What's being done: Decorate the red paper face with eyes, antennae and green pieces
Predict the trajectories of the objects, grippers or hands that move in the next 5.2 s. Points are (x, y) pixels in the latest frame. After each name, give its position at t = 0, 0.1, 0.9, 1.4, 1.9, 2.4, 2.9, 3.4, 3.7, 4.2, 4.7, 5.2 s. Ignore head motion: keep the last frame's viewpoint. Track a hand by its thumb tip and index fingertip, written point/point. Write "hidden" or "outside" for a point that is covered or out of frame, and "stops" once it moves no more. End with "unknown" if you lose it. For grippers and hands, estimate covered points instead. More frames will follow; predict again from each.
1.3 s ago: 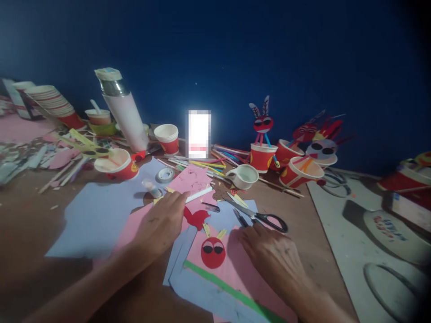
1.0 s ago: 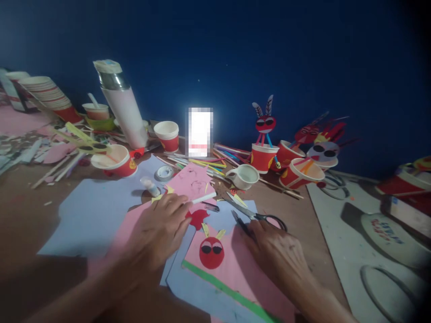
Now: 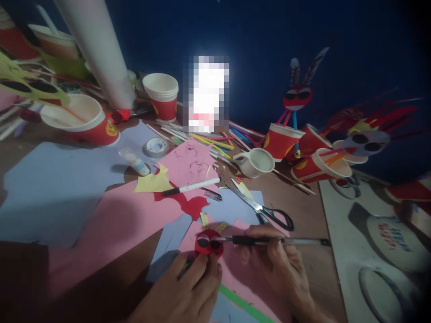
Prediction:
clear pen with black grip: (271, 240) (271, 238) (277, 260) (276, 265) (272, 264) (269, 263) (253, 258) (231, 266) (229, 268) (235, 275) (243, 286) (238, 294)
left hand: (225, 311)/(220, 276) (226, 313)/(220, 276) (218, 301)/(224, 276) outside/(224, 276) outside/(223, 278) (225, 313)/(224, 275) (179, 258)/(188, 259) (182, 253)/(192, 246) (184, 250)/(191, 248) (195, 241)/(202, 237) (199, 233)/(202, 240) (182, 254)/(185, 244)
right hand: (269, 240)/(250, 234) (267, 241)/(250, 231) (240, 245)/(243, 252) (240, 248)/(241, 254) unknown

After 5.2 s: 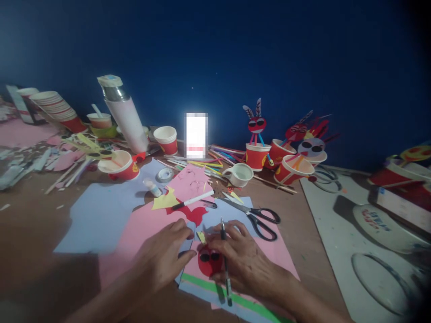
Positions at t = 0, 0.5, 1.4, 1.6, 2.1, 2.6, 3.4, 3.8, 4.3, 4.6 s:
clear pen with black grip: (226, 262) (227, 264) (244, 255) (254, 247) (239, 224) (245, 203) (235, 208) (237, 230) (242, 239) (242, 239)
red paper face with eyes and yellow antennae: (210, 260) (209, 262) (211, 254) (217, 242) (214, 228) (201, 204) (197, 199) (193, 200) (199, 206) (208, 204)
left hand: (191, 250)/(192, 244) (193, 244)/(193, 248) (200, 231)/(196, 236) (201, 229)/(197, 233) (204, 228)/(203, 228) (196, 205)/(194, 212) (189, 203)/(185, 211) (188, 202)/(185, 207) unknown
right hand: (214, 277)/(206, 250) (217, 271)/(207, 252) (231, 245)/(227, 239) (238, 236)/(237, 230) (224, 219)/(220, 208) (228, 192)/(230, 187) (224, 203)/(221, 200) (243, 220)/(232, 225) (216, 209)/(214, 218) (219, 204)/(225, 216)

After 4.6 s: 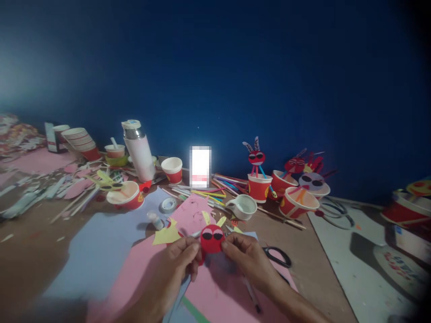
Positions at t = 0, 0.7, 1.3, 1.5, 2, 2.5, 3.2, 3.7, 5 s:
red paper face with eyes and yellow antennae: (212, 240) (214, 241) (228, 248) (225, 253) (214, 262) (220, 257) (204, 302) (210, 284) (190, 278)
right hand: (223, 240)/(230, 255) (224, 244)/(230, 259) (239, 252)/(246, 271) (235, 257)/(243, 276) (225, 263)/(232, 284) (230, 259)/(236, 275) (225, 318)/(212, 313) (225, 285)/(232, 303) (216, 310)/(218, 317)

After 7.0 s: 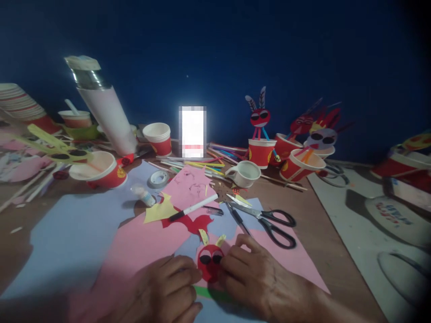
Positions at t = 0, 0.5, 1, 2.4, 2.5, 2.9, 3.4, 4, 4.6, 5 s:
white marker with black cap: (193, 208) (193, 208) (193, 208) (193, 199) (193, 200) (204, 201) stops
jagged yellow paper piece: (160, 210) (160, 210) (160, 210) (160, 210) (160, 210) (160, 210) (155, 205) (203, 227) (201, 230) (193, 238)
left hand: (200, 296)/(200, 310) (192, 291)/(193, 312) (161, 226)/(168, 225) (142, 224)/(151, 226) (140, 223)/(150, 227) (146, 223)/(152, 225) (143, 224)/(152, 228) (195, 224)/(201, 249) (205, 239)/(197, 247) (204, 245)/(200, 245)
right hand: (225, 282)/(226, 285) (215, 270)/(226, 278) (248, 224)/(240, 228) (212, 202)/(211, 192) (211, 205)/(211, 198) (222, 212)/(217, 202) (225, 215)/(224, 216) (209, 230)/(218, 236) (212, 225)/(218, 234) (224, 227)/(215, 231)

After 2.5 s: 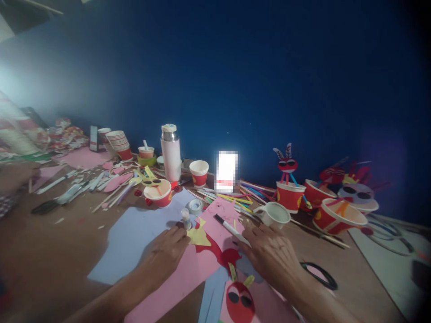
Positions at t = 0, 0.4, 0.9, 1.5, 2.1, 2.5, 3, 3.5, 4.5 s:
white marker with black cap: (232, 230) (245, 232) stops
jagged yellow paper piece: (198, 235) (198, 235) (196, 228) (239, 257) (236, 260) (230, 264) (211, 221) (218, 190) (234, 194)
black-handled scissors: (298, 265) (298, 265) (298, 265) (298, 265) (298, 265) (298, 265) (289, 261) (281, 250) (260, 220)
left hand: (182, 242)/(188, 248) (186, 243)/(189, 246) (187, 242)/(192, 249) (233, 251)/(237, 277) (241, 268)/(232, 276) (240, 273)/(235, 274) (220, 225)/(219, 234) (235, 191)/(229, 202) (252, 194)/(251, 206)
right hand: (243, 239)/(242, 233) (253, 249)/(248, 238) (257, 251)/(256, 253) (245, 260)/(253, 268) (246, 257)/(253, 267) (259, 260)/(250, 263) (323, 282)/(306, 273) unknown

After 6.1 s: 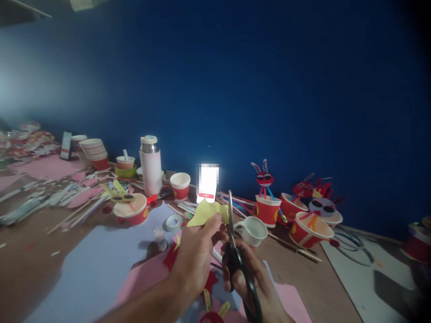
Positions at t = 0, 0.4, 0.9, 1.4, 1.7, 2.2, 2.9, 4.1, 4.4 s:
jagged yellow paper piece: (209, 214) (208, 213) (207, 213) (206, 212) (202, 239) (209, 257) (177, 225) hidden (188, 234)
black-handled scissors: (232, 240) (232, 240) (232, 240) (241, 233) (243, 231) (231, 239) (202, 270) stops
left hand: (222, 213)/(225, 220) (222, 213)/(224, 219) (223, 213)/(225, 219) (221, 215)/(222, 219) (217, 249)/(218, 252) (210, 262)/(214, 270) (179, 232)/(178, 242) unknown
right hand: (235, 275)/(225, 253) (229, 269)/(225, 254) (230, 267)/(228, 258) (239, 251)/(231, 248) (229, 262)/(233, 241) (211, 277)/(222, 252) (201, 319)/(205, 300) (203, 314)/(207, 301) (202, 315)/(205, 297)

